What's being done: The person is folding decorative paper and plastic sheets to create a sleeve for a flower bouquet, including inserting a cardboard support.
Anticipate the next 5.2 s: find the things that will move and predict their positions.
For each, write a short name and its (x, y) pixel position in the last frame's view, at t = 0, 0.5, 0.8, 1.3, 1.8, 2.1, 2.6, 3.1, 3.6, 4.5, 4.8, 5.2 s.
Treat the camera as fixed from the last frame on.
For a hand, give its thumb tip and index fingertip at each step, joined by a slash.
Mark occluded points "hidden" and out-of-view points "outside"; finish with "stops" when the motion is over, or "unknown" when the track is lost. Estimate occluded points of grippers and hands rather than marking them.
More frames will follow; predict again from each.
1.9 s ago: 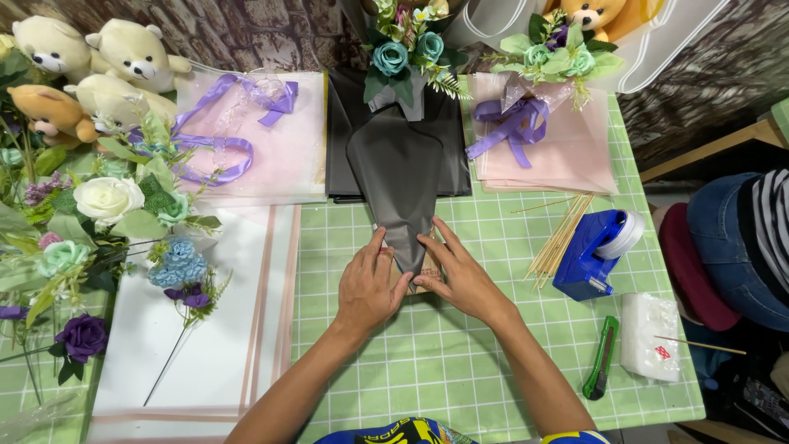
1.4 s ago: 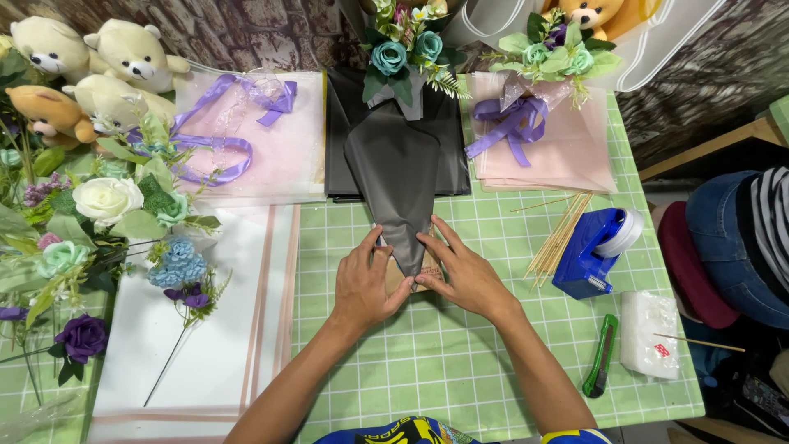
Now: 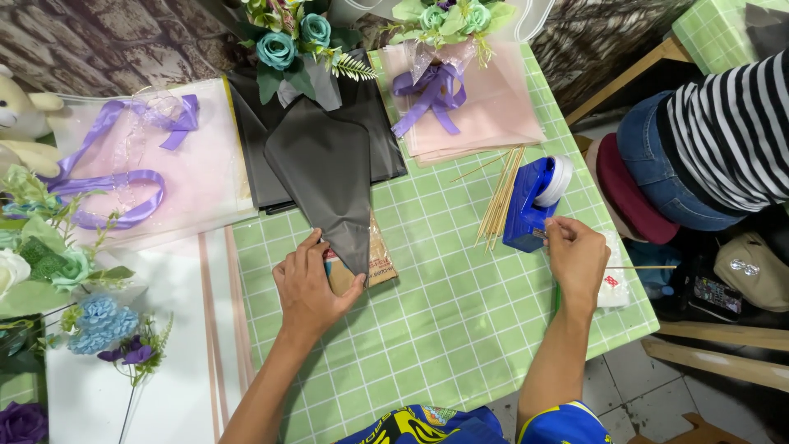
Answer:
printed brown cardboard support: (366, 260) (366, 261) (366, 261) (366, 261) (366, 262) (362, 263) (359, 266) (359, 267) (360, 267) (343, 271) (340, 274) (363, 266)
left hand: (361, 276)/(326, 249) (363, 276)/(327, 247) (363, 275)/(328, 247) (364, 275)/(328, 247) (365, 275)/(328, 246) (365, 278)/(324, 240) (363, 278)/(315, 230) (363, 279)/(315, 230) (363, 277)/(326, 245) (359, 273)/(327, 255) (357, 276)/(327, 253) (361, 274)/(331, 249)
right hand: (549, 223)/(550, 222) (543, 242)/(559, 241) (539, 247)/(540, 247) (533, 244)/(532, 246) (480, 245)/(479, 242) (387, 224)/(381, 222) (335, 246)/(327, 250) (340, 246)/(334, 250) (334, 248)/(336, 220) (340, 244)/(341, 246) (349, 256)/(334, 246) (387, 234)/(384, 204)

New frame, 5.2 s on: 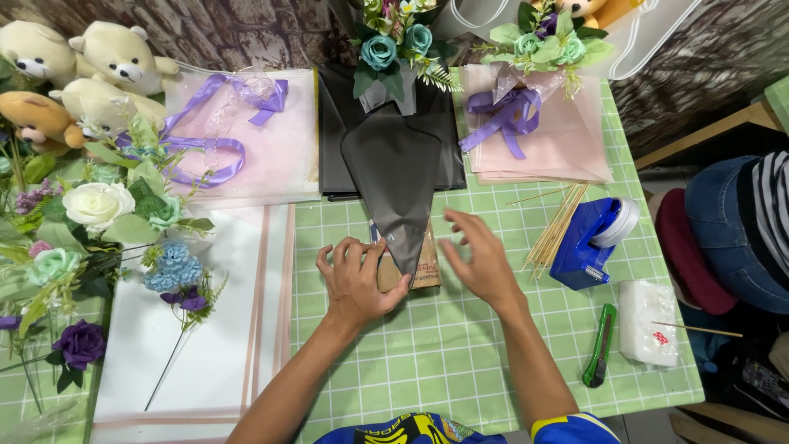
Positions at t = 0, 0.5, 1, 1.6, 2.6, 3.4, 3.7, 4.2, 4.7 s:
black folded wrapping sheet cone: (393, 179) (392, 180) (393, 180) (393, 180) (424, 181) (403, 163) (399, 178) (400, 193) (387, 182)
printed brown cardboard support: (411, 268) (411, 265) (412, 265) (411, 265) (429, 256) (409, 255) (416, 280) (411, 292) (410, 279)
blue tape dispenser: (590, 242) (594, 240) (598, 233) (605, 223) stops
left hand: (407, 275)/(383, 245) (393, 257)/(380, 244) (393, 256)/(379, 245) (392, 256)/(382, 241) (440, 277)/(411, 225) (391, 256)/(388, 232) (403, 276)/(391, 248) (401, 274)/(386, 252) (378, 240)/(379, 235)
right hand: (441, 241)/(444, 212) (554, 258)/(624, 264) (563, 248)/(610, 252) (593, 240)/(639, 245) (423, 234)/(442, 204) (436, 226)/(428, 218) (435, 242)/(435, 231) (426, 252)/(423, 241) (420, 234)/(417, 234)

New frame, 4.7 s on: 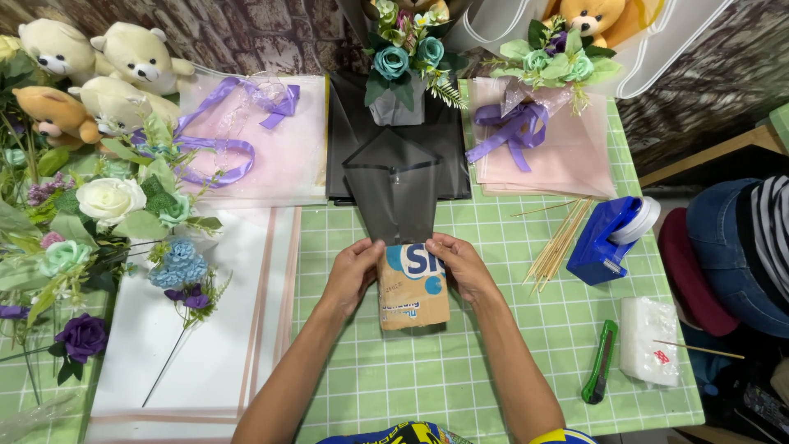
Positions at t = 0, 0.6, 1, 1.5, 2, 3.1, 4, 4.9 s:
black folded wrapping sheet cone: (394, 190) (405, 189) (398, 191) (404, 190) (403, 189) (406, 191) (306, 153) (261, 149)
printed brown cardboard support: (413, 286) (414, 285) (413, 285) (413, 285) (413, 285) (412, 287) (302, 259) (275, 246)
left hand: (383, 246)/(384, 242) (380, 241)/(382, 237) (379, 227)/(374, 227) (371, 209)/(363, 209) (364, 196)/(362, 196) (394, 259)/(363, 227) (278, 225)/(257, 205) (252, 213)/(228, 195)
right hand: (425, 242)/(421, 242) (435, 236)/(435, 233) (439, 226)/(437, 220) (439, 204)/(448, 197) (443, 194)/(448, 195) (431, 261)/(439, 245) (325, 251)/(334, 217) (288, 234)/(296, 211)

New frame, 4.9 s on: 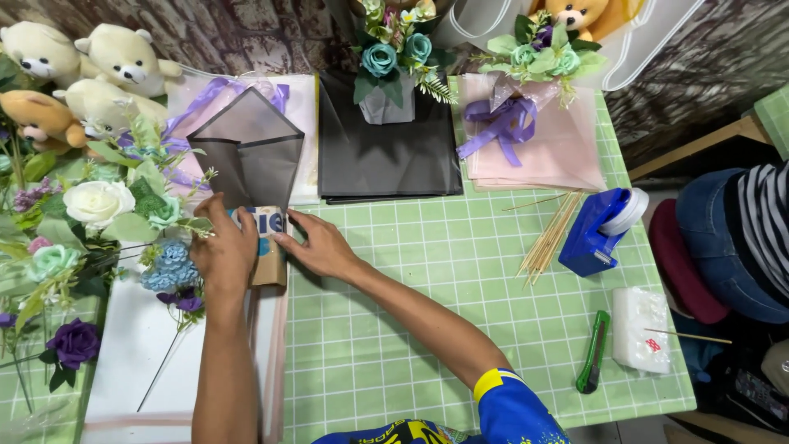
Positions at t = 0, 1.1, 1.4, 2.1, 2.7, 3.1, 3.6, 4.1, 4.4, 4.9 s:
printed brown cardboard support: (266, 247) (248, 252) stops
translucent white wrapping sheet: hidden hidden hidden (550, 154) (553, 150) (549, 152) (551, 154) (530, 202) (489, 224) (427, 226)
left hand: (242, 214)/(217, 197) (399, 236)/(386, 208) (400, 235)/(387, 208) (529, 126)/(495, 79) (527, 102)/(511, 91) (538, 107)/(507, 91) (526, 107)/(493, 95) (523, 110)/(492, 86) (510, 130)/(471, 82) (371, 216)/(346, 190)
right hand: (279, 235)/(287, 211) (518, 190)/(520, 163) (518, 180)/(515, 171) (520, 178)/(517, 174) (524, 172)/(525, 167) (517, 172)/(523, 168) (524, 191)/(526, 183) (503, 253)/(506, 237) (462, 275)/(459, 258) (417, 301)/(412, 267)

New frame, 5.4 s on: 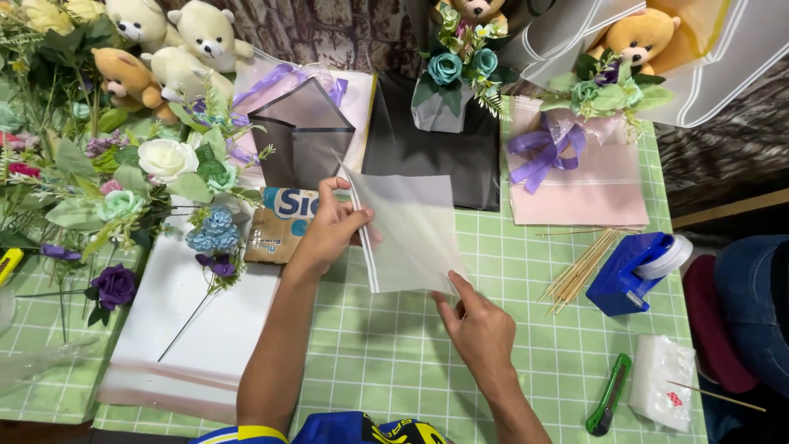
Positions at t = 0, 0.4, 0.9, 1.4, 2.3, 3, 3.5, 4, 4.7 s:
translucent white wrapping sheet: (404, 232) (419, 216) (445, 218) (426, 230) (445, 223) (438, 223) stops
left hand: (369, 210)/(350, 194) (365, 210)/(337, 179) (375, 251)/(330, 225) (372, 249)/(341, 226) (436, 276)/(425, 230) (437, 294)/(424, 238) (433, 278)/(427, 242) (437, 273)/(423, 223) (435, 274)/(422, 219)
right hand: (435, 300)/(451, 277) (479, 274)/(471, 258) (472, 264)/(466, 257) (461, 276)/(471, 260) (466, 274)/(486, 254) (457, 257)/(470, 233) (440, 251)/(442, 229) (437, 254)/(442, 228) (422, 249)/(435, 220)

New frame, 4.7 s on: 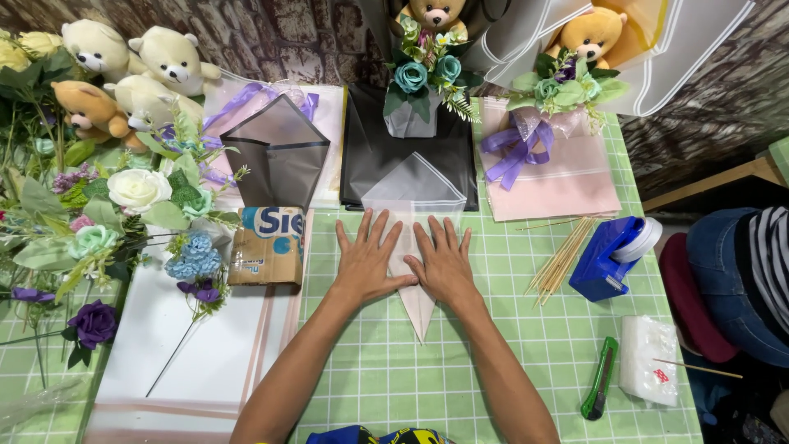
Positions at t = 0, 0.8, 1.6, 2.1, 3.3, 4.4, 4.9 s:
left hand: (419, 279)/(401, 227) (389, 250)/(370, 220) (391, 254)/(368, 223) (392, 265)/(386, 256) (428, 300)/(415, 223) stops

